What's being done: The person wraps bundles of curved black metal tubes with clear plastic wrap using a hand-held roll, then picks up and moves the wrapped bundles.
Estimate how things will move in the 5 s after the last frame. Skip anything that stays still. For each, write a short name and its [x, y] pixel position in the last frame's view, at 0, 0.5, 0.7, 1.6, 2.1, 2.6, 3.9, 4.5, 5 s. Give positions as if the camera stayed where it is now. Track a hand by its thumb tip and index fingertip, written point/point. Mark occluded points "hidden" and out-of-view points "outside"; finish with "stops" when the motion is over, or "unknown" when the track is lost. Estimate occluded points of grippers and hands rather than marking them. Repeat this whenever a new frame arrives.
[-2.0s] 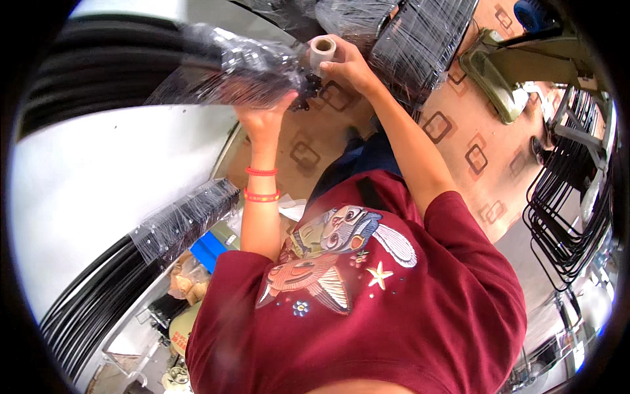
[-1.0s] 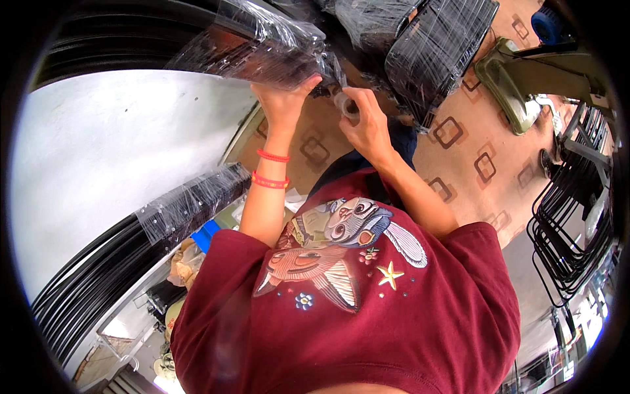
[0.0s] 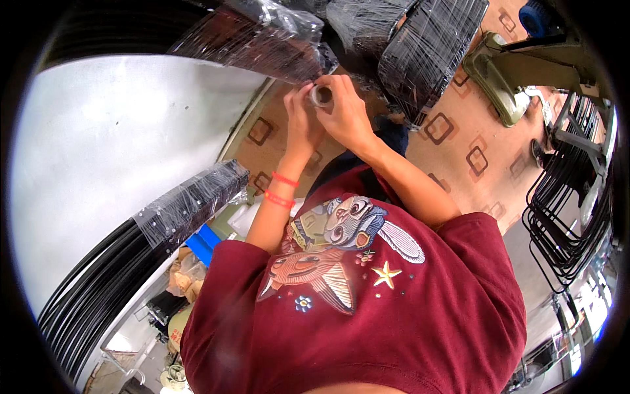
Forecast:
small roll of clear plastic wrap: [321, 96] [280, 99] [271, 92] [301, 65] [319, 50] [326, 48] [344, 64] [337, 97] [341, 114]
bundle of U-shaped black metal tubes: [182, 28] [282, 27] [286, 33] [269, 22] [184, 51] [171, 51] [152, 63] [150, 40] [153, 40]
left hand: [325, 111]/[310, 90] [296, 96]/[281, 89] [279, 89]/[283, 84] [282, 71]/[286, 55] [314, 56]/[327, 46] [321, 57]/[330, 38] [297, 108]/[285, 77] [300, 92]/[281, 58] [297, 82]/[315, 77]
right hand: [324, 105]/[323, 81] [331, 50]/[329, 41] [332, 56]/[323, 50] [338, 61]/[330, 66] [340, 73]/[344, 56] [338, 70]/[353, 49] [334, 70]/[337, 59] [322, 109]/[336, 92] [334, 127]/[342, 105]

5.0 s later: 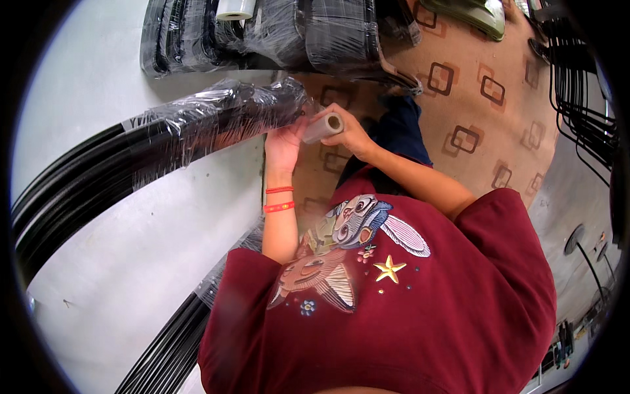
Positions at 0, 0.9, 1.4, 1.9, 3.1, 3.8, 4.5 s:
small roll of clear plastic wrap: [323, 127] [281, 155] [259, 107] hidden hidden [294, 128] [323, 108]
bundle of U-shaped black metal tubes: [138, 153] [151, 119] [231, 64] [227, 51] [190, 91] [149, 191] [140, 167]
left hand: [272, 119]/[285, 106] [296, 150]/[277, 151] [255, 107]/[255, 107] [282, 92]/[284, 80] [294, 88]/[239, 112] [277, 122]/[229, 137] [282, 105]/[227, 126]
right hand: [323, 143]/[320, 119] [304, 81]/[291, 87] [299, 75]/[279, 84] [296, 76]/[277, 87] [297, 64]/[276, 80] [293, 94]/[270, 106] [319, 96]/[309, 94]

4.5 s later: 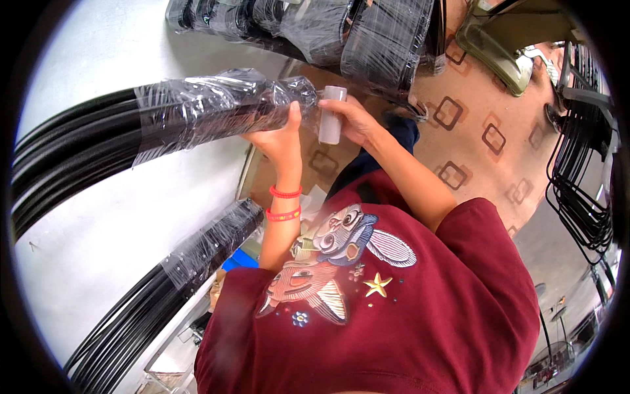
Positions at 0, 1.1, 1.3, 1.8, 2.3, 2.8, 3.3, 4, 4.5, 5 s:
small roll of clear plastic wrap: [332, 115] [310, 52] [299, 64] [296, 86] [274, 71] [244, 74] [246, 62] [237, 95] [232, 118] [279, 182]
bundle of U-shaped black metal tubes: [138, 126] [127, 136] [131, 168] [145, 218] [153, 231] [145, 198] [135, 150] [163, 67] [207, 28] [176, 4]
left hand: [295, 103]/[236, 107] [308, 94]/[247, 101] [311, 104]/[260, 103] [313, 126]/[268, 118] [319, 132]/[280, 119] [254, 127]/[228, 116] [212, 96]/[205, 82] [232, 85]/[232, 74] [250, 117]/[235, 109] [294, 189]/[279, 176]
right hand: [332, 103]/[323, 97] [332, 32]/[321, 46] [322, 43]/[311, 55] [315, 98]/[303, 78] [294, 73]/[277, 61] [233, 80]/[228, 83] [265, 72]/[262, 44] [275, 108]/[259, 83] [280, 106]/[264, 80] [279, 68]/[266, 65]

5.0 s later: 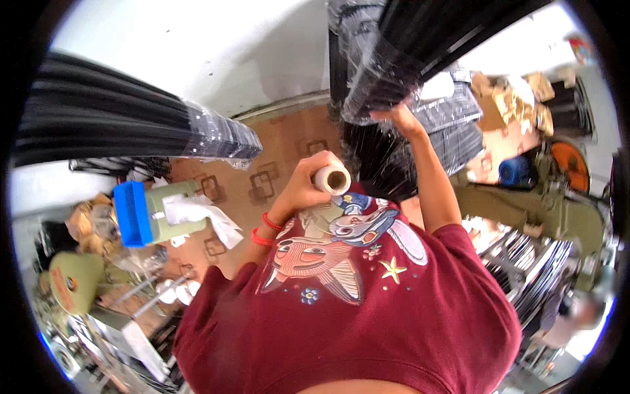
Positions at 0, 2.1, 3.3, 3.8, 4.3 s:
small roll of clear plastic wrap: [332, 178] [341, 167] [158, 227] [154, 257] [149, 312]
bundle of U-shaped black metal tubes: [423, 39] [407, 69] hidden hidden [556, 43]
left hand: [337, 192]/[337, 175] [352, 180]/[355, 169] [147, 250]/[150, 202] [151, 270]/[124, 226] [172, 330]/[109, 285]
right hand: [383, 118]/[374, 105] [398, 111]/[383, 98] [530, 72]/[524, 23] [566, 156]/[547, 94] [581, 147]/[552, 81]

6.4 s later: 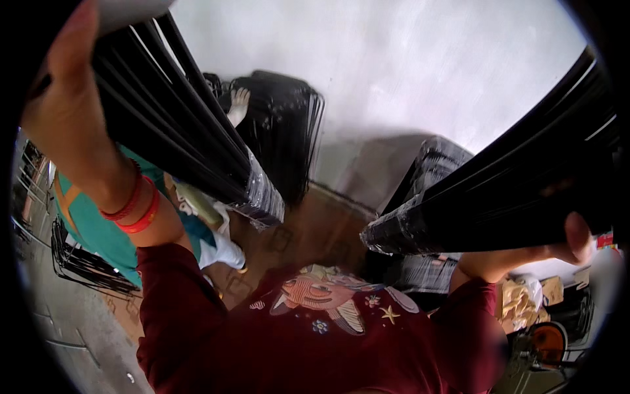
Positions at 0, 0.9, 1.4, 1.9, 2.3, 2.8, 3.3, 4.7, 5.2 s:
small roll of clear plastic wrap: [123, 12] [236, 87] [272, 162] [305, 245] [326, 272] [340, 284] [344, 279] [437, 235] [429, 253]
bundle of U-shaped black metal tubes: [522, 192] [467, 126] [535, 245] [522, 306] [479, 205] [444, 241] [419, 256] [453, 267] [445, 272]
right hand: [555, 234]/[555, 148] [416, 200]/[429, 182] [421, 318]/[435, 303] [392, 370]/[409, 358] [387, 361]/[397, 354] [388, 348]/[397, 341] [393, 329]/[406, 323] [463, 289]/[440, 283] [432, 288]/[427, 285]

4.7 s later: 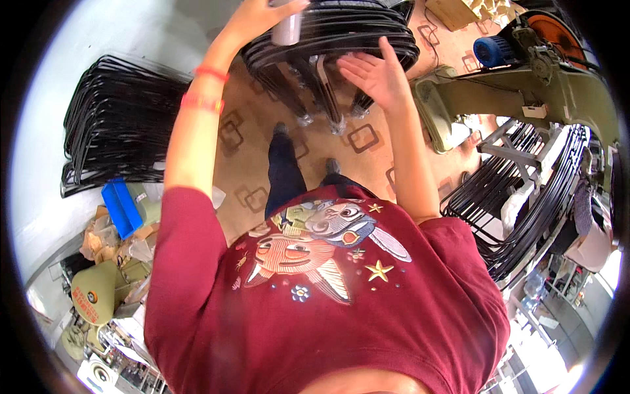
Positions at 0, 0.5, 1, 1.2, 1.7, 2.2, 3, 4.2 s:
small roll of clear plastic wrap: [286, 22] [310, 37] [298, 86] [317, 86] [306, 130] [335, 107] [371, 118] [359, 131]
bundle of U-shaped black metal tubes: [330, 34] [335, 41] [373, 79] [386, 88] [371, 107] [378, 101] [383, 74] [383, 74]
left hand: [294, 9]/outside [324, 35]/[321, 32] [307, 84]/[313, 84] [328, 81]/[330, 92] [315, 120]/[320, 131] [345, 109]/[350, 97] [355, 109]/[382, 88] [353, 116]/[359, 112]
right hand: [377, 40]/[351, 51] [348, 60]/[343, 59] [359, 109]/[344, 100] [377, 111]/[361, 101] [372, 137]/[358, 137] [363, 140]/[385, 133] [371, 129]/[397, 120] [358, 131]/[389, 124]

